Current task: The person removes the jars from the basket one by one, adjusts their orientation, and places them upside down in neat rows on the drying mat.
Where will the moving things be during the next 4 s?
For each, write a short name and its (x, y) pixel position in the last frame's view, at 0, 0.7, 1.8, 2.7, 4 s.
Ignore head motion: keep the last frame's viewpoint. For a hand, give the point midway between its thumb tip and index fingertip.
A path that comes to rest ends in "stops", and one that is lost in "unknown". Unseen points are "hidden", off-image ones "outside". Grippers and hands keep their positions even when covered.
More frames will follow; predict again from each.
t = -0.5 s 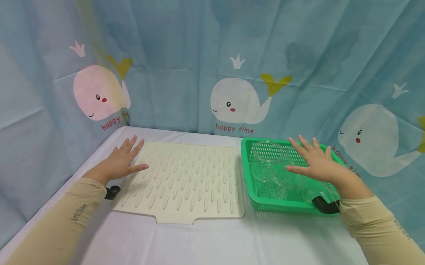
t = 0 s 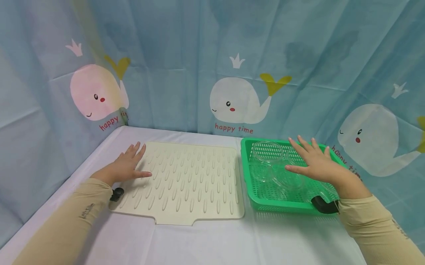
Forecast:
clear plastic jar: (284, 183) (284, 183) (284, 183) (284, 183) (271, 180)
left hand: (141, 160) (141, 178) stops

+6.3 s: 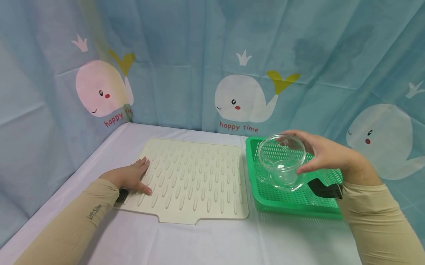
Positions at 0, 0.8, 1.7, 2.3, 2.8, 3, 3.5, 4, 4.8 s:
clear plastic jar: (282, 161) (252, 144) (213, 153) (212, 162) (208, 153) (210, 150) (208, 139) (211, 137) (212, 140)
left hand: (144, 177) (156, 157) (204, 151) (208, 161) (201, 152) (197, 146) (185, 134) (185, 132) (188, 139)
right hand: (285, 154) (252, 139) (212, 151) (207, 162) (215, 148) (221, 142) (227, 140) stops

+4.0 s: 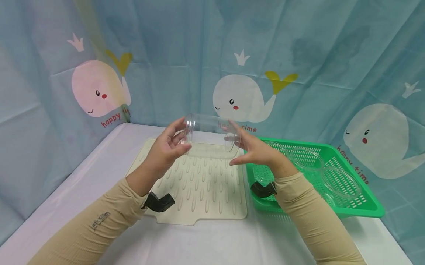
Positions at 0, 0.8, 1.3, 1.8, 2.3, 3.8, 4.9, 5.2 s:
clear plastic jar: (209, 137) (210, 140) (209, 140) (212, 139) (214, 139) (206, 129) (176, 139) (175, 143)
left hand: (183, 132) (186, 139) (186, 139) (177, 138) (163, 151) unknown
right hand: (224, 141) (226, 138) (226, 137) (230, 137) (232, 137) (221, 128) (184, 133) (182, 137)

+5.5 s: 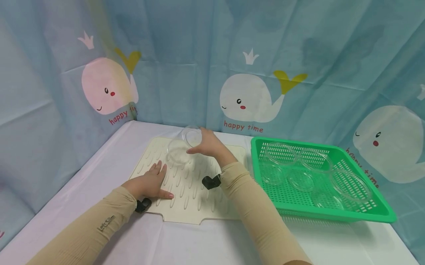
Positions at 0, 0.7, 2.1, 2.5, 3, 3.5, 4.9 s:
right hand: (189, 139) (183, 136) (176, 126) (188, 114) (231, 116) (272, 127) (278, 155)

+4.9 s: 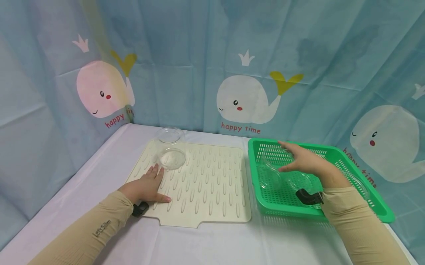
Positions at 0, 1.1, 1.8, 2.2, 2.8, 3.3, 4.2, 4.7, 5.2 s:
clear plastic jar: (273, 165) (273, 166) (278, 151) (269, 144) (236, 147) (223, 153) (216, 151) (211, 137) (214, 131)
right hand: (275, 156) (273, 155) (281, 143) (273, 137) (237, 139) (220, 149) (223, 142) (235, 140) (230, 142)

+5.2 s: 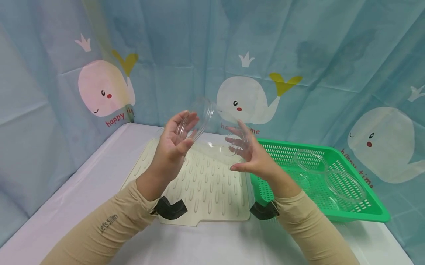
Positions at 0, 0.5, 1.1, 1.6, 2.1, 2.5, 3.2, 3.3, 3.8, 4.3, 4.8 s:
clear plastic jar: (214, 130) (219, 133) (224, 138) (235, 129) (238, 125) (236, 122) (226, 120) (223, 121) (214, 138) (214, 148) (212, 148)
left hand: (185, 125) (186, 130) (189, 138) (183, 152) (177, 177) (171, 188) unknown
right hand: (230, 142) (235, 140) (244, 140) (253, 133) (256, 130) (256, 125) (236, 118) (231, 119) (218, 130) (216, 138) (213, 140)

